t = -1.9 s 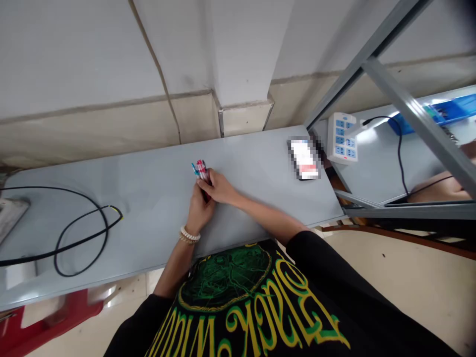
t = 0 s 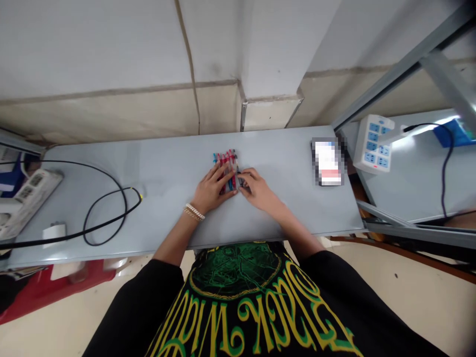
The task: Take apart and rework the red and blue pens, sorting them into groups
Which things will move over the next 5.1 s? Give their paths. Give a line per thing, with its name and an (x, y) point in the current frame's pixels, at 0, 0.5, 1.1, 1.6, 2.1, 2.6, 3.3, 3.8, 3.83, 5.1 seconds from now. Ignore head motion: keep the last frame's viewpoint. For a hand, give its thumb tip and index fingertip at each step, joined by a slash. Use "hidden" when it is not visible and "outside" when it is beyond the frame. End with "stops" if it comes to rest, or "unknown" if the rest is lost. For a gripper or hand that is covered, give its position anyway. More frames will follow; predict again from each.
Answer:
blue pen: (216, 165) (215, 171) (209, 176) (212, 166) stops
left hand: (236, 191)/(235, 172) (225, 179)/(221, 163) (214, 178)/(209, 168) (223, 165)/(220, 166) (220, 165)/(221, 167) (218, 166)/(218, 167) stops
right hand: (241, 187)/(234, 179) (240, 186)/(237, 180) (236, 188)/(233, 186) (232, 168)/(231, 176) (235, 172)/(227, 171) (231, 172)/(232, 185) (234, 176)/(226, 174) (233, 169)/(229, 171) (232, 171)/(229, 171) (232, 174)/(230, 172)

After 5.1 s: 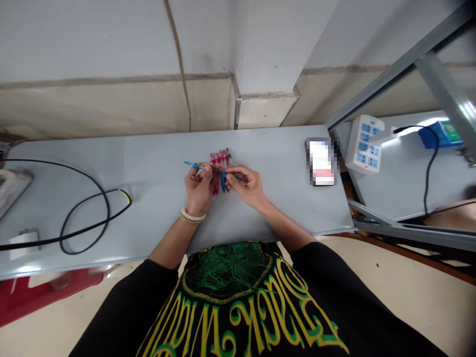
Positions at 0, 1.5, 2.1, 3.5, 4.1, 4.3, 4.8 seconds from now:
left hand: (211, 165)/(208, 168) (206, 163)/(204, 165) (193, 158)/(195, 161) (205, 163)/(202, 158) (197, 158)/(195, 160) (199, 158)/(195, 163) (217, 167)/(209, 169)
right hand: (225, 175)/(224, 173) (226, 180)/(223, 177) (225, 182)/(226, 173) (232, 179)/(221, 178) (229, 178)/(222, 173) (228, 179)/(222, 175) (228, 180)/(226, 182)

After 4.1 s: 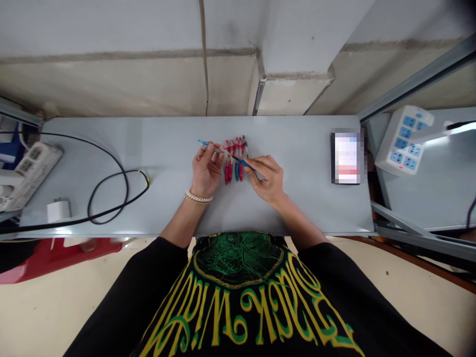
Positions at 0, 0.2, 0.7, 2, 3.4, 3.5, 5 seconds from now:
blue pen: (222, 151) (221, 150) (232, 158) (228, 155) (227, 158) (227, 159) (175, 147)
left hand: (213, 142)/(211, 145) (215, 143)/(211, 148) (234, 154)/(225, 156) (230, 153)/(221, 153) (231, 157)/(226, 153) (233, 157)/(226, 152) (202, 130)/(201, 136)
right hand: (245, 167)/(237, 161) (243, 168)/(237, 163) (244, 169)/(241, 171) (243, 167)/(241, 162) (244, 165)/(243, 173) (242, 166)/(241, 173) (231, 176)/(227, 167)

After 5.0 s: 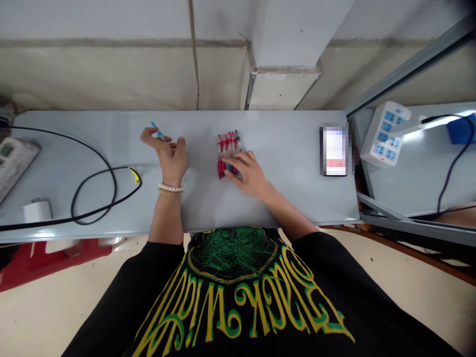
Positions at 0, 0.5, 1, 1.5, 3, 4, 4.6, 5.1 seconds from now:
blue pen: (165, 140) (171, 147) stops
red pen: (220, 157) (214, 156) (216, 146) (214, 148) (217, 149) (214, 146) (211, 147) (209, 144)
left hand: (193, 124)/(193, 130) (187, 149)/(181, 140) (208, 141)/(201, 142) (221, 150)/(217, 146) (221, 144)/(217, 146) (213, 142)/(210, 143) (207, 140)/(204, 135) (212, 142)/(208, 137)
right hand: (224, 171)/(221, 162) (220, 173)/(218, 170) (229, 162)/(226, 161) (235, 154)/(232, 156) (234, 158)/(233, 158) (240, 153)/(238, 151) (238, 161)/(244, 157) (256, 147)/(253, 155)

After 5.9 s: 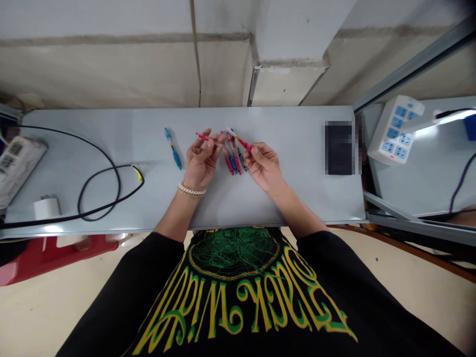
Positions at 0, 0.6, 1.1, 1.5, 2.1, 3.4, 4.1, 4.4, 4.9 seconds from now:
red pen: (211, 140) (215, 141) (215, 142) (220, 147) (220, 146) (214, 151) (218, 150) (216, 148) (216, 147)
left hand: (211, 142)/(208, 131) (208, 139)/(202, 135) (214, 140)/(204, 138) (228, 147)/(216, 145) (222, 144)/(212, 142) (225, 149)/(214, 143) (224, 147)/(210, 145) (220, 144)/(209, 144) (221, 144)/(209, 144)
right hand: (252, 148)/(251, 149) (245, 151)/(247, 152) (241, 153)/(244, 153) (240, 154)/(238, 155) (237, 157)/(239, 151) (239, 155)/(240, 165) (240, 156)/(244, 172) (263, 151)/(265, 146) (327, 157)/(336, 156)

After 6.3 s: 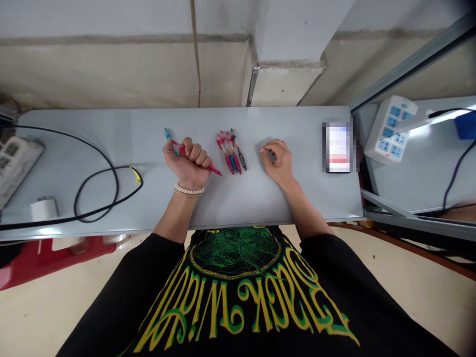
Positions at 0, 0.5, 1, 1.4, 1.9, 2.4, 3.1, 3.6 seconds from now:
red pen: (198, 160) (192, 153) (185, 152) (180, 152) stops
red pen: (225, 156) (225, 156) (224, 152) (224, 151) (228, 148) (221, 147) stops
left hand: (169, 133)/(185, 157) (165, 121)/(184, 147) unknown
right hand: (261, 148)/(261, 154) (256, 152)/(255, 155) (227, 164)/(231, 159) (231, 160)/(228, 156) (237, 155)/(239, 157) (237, 155)/(231, 154) stops

